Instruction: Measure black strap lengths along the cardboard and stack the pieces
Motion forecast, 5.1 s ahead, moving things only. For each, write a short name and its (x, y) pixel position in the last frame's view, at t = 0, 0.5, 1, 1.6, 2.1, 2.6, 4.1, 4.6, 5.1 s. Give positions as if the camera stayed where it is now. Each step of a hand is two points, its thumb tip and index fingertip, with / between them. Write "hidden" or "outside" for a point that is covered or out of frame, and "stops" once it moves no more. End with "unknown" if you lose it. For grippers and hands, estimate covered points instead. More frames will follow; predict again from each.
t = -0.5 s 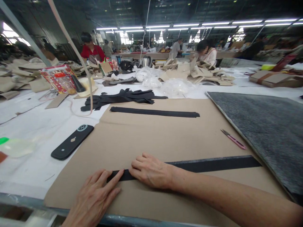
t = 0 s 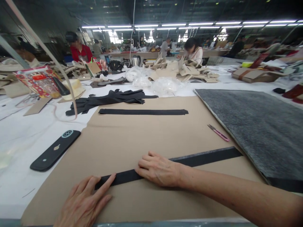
black fabric strap: (173, 165) (161, 166) (159, 167) (158, 166) (157, 167) (156, 170) (175, 170) (177, 171) (172, 172)
left hand: (106, 193)/(114, 175) (122, 186)/(127, 170) (120, 185)/(127, 170) (120, 185)/(127, 169) (113, 186)/(133, 169) (110, 185)/(135, 171) (152, 176)/(172, 165) (175, 171)/(185, 161) (186, 170)/(195, 160)
right hand: (142, 174)/(144, 175) (131, 178)/(133, 178) (141, 174)/(143, 174) (144, 171)/(145, 172) (150, 173)/(149, 172) (168, 169)/(166, 169) (197, 167)/(194, 166) (204, 166)/(202, 166) (213, 164)/(208, 163)

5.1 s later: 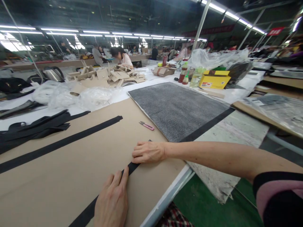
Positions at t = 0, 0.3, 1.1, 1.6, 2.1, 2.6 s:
black fabric strap: (96, 205) (97, 204) (101, 199) (107, 194) (108, 193) (106, 195)
left hand: (118, 184)/(126, 167) (120, 182)/(131, 164) (126, 174)/(135, 159) (132, 169)/(141, 155) stops
right hand: (137, 162)/(137, 161) (142, 157)/(142, 156) (149, 150)/(150, 150) (152, 148)/(154, 148) (157, 143)/(157, 144) (149, 156)/(144, 153)

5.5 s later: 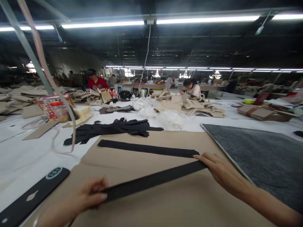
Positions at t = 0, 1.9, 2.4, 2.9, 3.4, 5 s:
black fabric strap: (154, 180) (155, 142) stops
right hand: (209, 164)/(194, 158) outside outside unknown

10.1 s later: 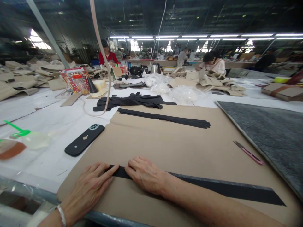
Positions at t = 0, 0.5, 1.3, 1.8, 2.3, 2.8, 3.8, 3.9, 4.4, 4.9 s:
black fabric strap: (189, 182) (187, 182) (190, 183) (185, 184) (184, 185) (190, 185) (200, 188) (200, 188) (207, 193) (206, 193)
left hand: (110, 177)/(120, 165) (113, 179)/(123, 167) (137, 179)/(147, 168) (142, 185)/(156, 173) (141, 183)/(161, 174) (168, 187)/(182, 176) (179, 188)/(207, 184) (178, 187)/(205, 184) (220, 198)/(233, 192) (218, 197)/(238, 192)
right hand: (130, 174)/(128, 173) (140, 176)/(139, 176) (159, 180)/(158, 179) (171, 184)/(173, 185) (192, 186)/(192, 188) (203, 190)/(202, 191) (230, 196)/(228, 197) (236, 197)/(233, 198) (244, 201)/(239, 199) (268, 206)/(261, 204)

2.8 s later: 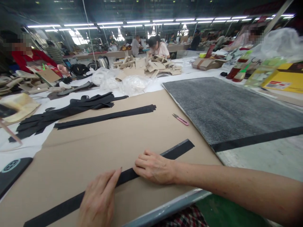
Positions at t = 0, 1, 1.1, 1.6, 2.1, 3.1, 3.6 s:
black fabric strap: (129, 175) (139, 171) (139, 171) (144, 173) (144, 174) (146, 173) (144, 176)
left hand: (108, 189)/(120, 171) (124, 181)/(143, 165) (124, 181)/(143, 165) (154, 170)/(163, 160) (155, 169)/(168, 157) (157, 169)/(170, 156) (159, 170)/(171, 157)
right hand: (139, 172)/(141, 173) (160, 164)/(161, 165) (164, 163)/(164, 164) (169, 163)/(169, 162) (183, 157)/(182, 157) (201, 151)/(197, 151) (202, 151)/(191, 147)

